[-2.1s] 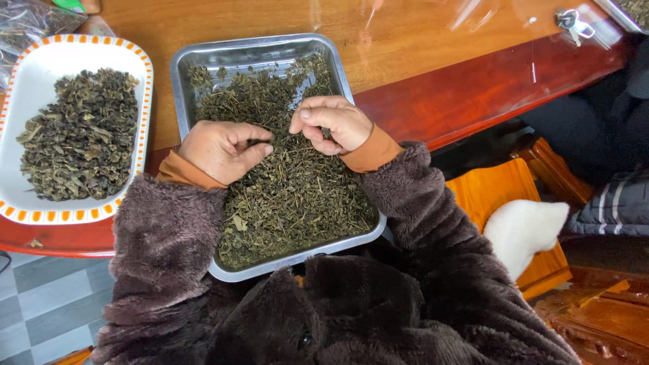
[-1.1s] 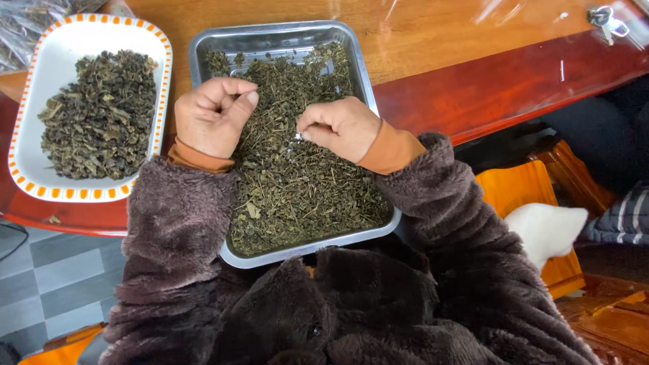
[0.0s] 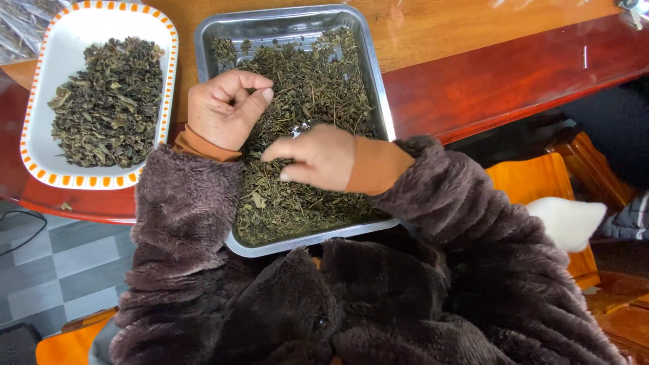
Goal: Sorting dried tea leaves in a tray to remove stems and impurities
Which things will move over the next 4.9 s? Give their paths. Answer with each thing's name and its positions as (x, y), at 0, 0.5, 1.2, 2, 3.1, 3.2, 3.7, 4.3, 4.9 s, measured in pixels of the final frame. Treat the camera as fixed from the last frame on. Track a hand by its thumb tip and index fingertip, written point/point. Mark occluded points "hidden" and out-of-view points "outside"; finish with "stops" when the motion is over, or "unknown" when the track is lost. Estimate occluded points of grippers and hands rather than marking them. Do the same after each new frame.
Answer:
left hand: (271, 87)/(270, 81) (270, 90)/(269, 82) (266, 89)/(268, 87) (277, 118)/(276, 122) (260, 96)/(265, 95) (254, 96)/(259, 96) (249, 104)/(244, 108) (255, 108)/(247, 105) (251, 102)/(261, 86)
right hand: (285, 166)/(272, 163) (328, 112)/(316, 99) (303, 114)/(301, 115) (330, 122)/(329, 137) (321, 101)/(320, 108) (327, 98)/(326, 103) (305, 137)/(303, 133) (306, 127)/(308, 130) (327, 90)/(324, 110)

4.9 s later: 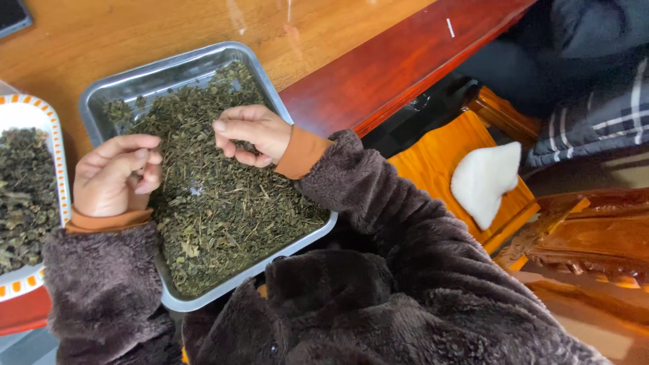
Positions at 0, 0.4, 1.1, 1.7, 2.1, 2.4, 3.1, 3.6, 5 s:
left hand: (149, 157)/(154, 138) (142, 153)/(148, 146) (152, 157)/(158, 145) (184, 165)/(185, 158) (191, 163)/(191, 156) (198, 170)/(198, 160) (198, 180)/(204, 174) (200, 180)/(204, 176) (185, 166)/(188, 176)
right hand: (214, 126)/(220, 143) (216, 121)/(227, 147) (217, 131)/(227, 150) (230, 166)/(232, 164) (222, 158)/(222, 156) (222, 158)/(218, 153) (210, 172)/(204, 166) (208, 174)/(206, 167) (213, 158)/(202, 144)

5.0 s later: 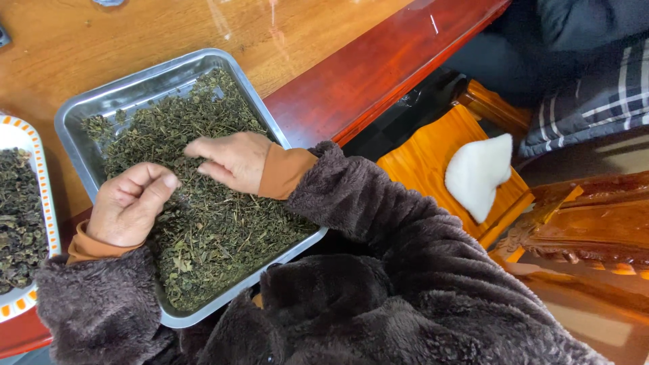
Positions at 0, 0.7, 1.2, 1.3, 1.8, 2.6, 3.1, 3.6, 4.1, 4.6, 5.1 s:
left hand: (174, 178)/(177, 187) (90, 167)/(106, 160) (104, 162)/(121, 167) (106, 162)/(121, 167) (104, 158)/(125, 160) (105, 154)/(129, 155) (108, 154)/(131, 155) (110, 154)/(132, 155) stops
right hand: (201, 168)/(190, 155) (203, 143)/(204, 145) (190, 168)/(195, 152) (191, 166)/(199, 156) (177, 137)/(178, 142) (192, 169)/(192, 158) (202, 169)/(208, 162) (204, 169)/(212, 164) (209, 167)/(215, 168) (208, 170)/(214, 167) (190, 156)/(196, 158)

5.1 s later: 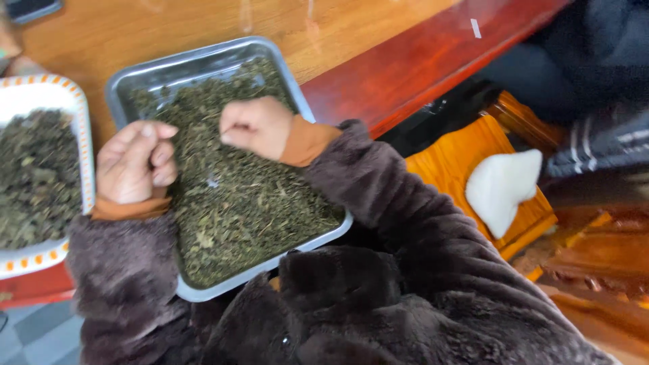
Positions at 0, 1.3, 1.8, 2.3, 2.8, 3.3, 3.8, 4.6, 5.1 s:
right hand: (222, 136)/(227, 138) (246, 148)/(238, 149) (230, 135)/(230, 137) (228, 111)/(242, 124) (225, 113)/(245, 125) (239, 96)/(241, 107) (243, 108)/(235, 108) (220, 113)/(210, 115) (235, 119)/(234, 129)

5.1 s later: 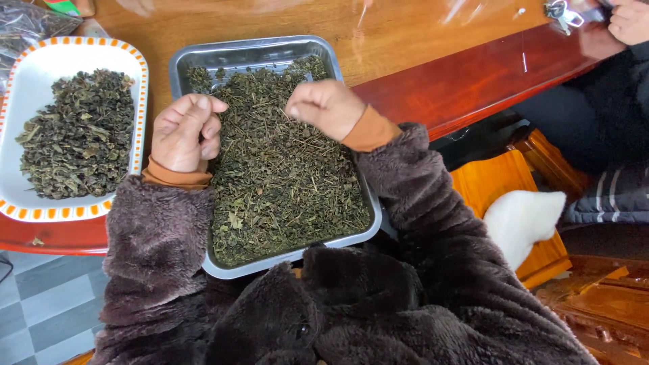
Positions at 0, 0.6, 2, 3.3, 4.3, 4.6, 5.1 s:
left hand: (206, 98)/(222, 104) (210, 102)/(225, 106) (221, 104)/(234, 111) (221, 106)/(235, 112) (276, 131)/(278, 119) (277, 137)/(281, 120) (265, 113)/(266, 110)
right hand: (289, 108)/(285, 116) (274, 119)/(277, 118) (273, 127)/(281, 126) (272, 81)/(271, 73) (268, 77)/(264, 79) (267, 77)/(262, 79) (269, 77)/(269, 78)

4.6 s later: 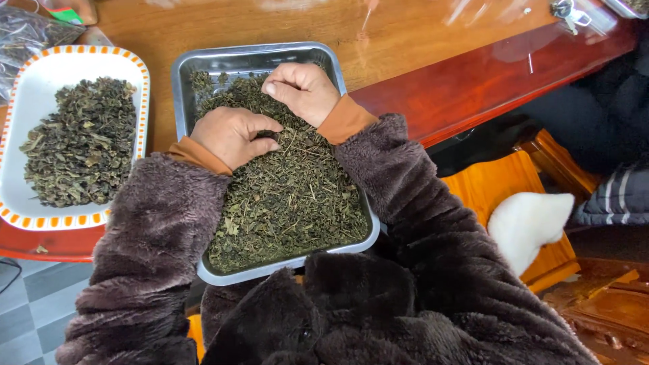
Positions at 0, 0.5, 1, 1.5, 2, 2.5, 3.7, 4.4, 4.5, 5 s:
handful of dried tea leaves: hidden hidden hidden hidden (305, 90) (122, 52) hidden hidden hidden hidden
left hand: (277, 145)/(282, 128) (265, 122)/(266, 120) (225, 99)/(226, 103) (209, 91)/(214, 103) (194, 100)/(202, 100) (255, 122)/(258, 130) (96, 82)/(82, 56) (229, 104)/(244, 110) (232, 101)/(244, 109) (254, 120)/(248, 108)
right hand: (267, 87)/(262, 89) (269, 86)/(269, 87) (281, 103)/(282, 104) (272, 85)/(277, 91) (278, 67)/(272, 69) outside/(89, 15) (283, 77)/(283, 75) (284, 97)/(272, 112) (285, 93)/(275, 103) (276, 113)/(287, 104)

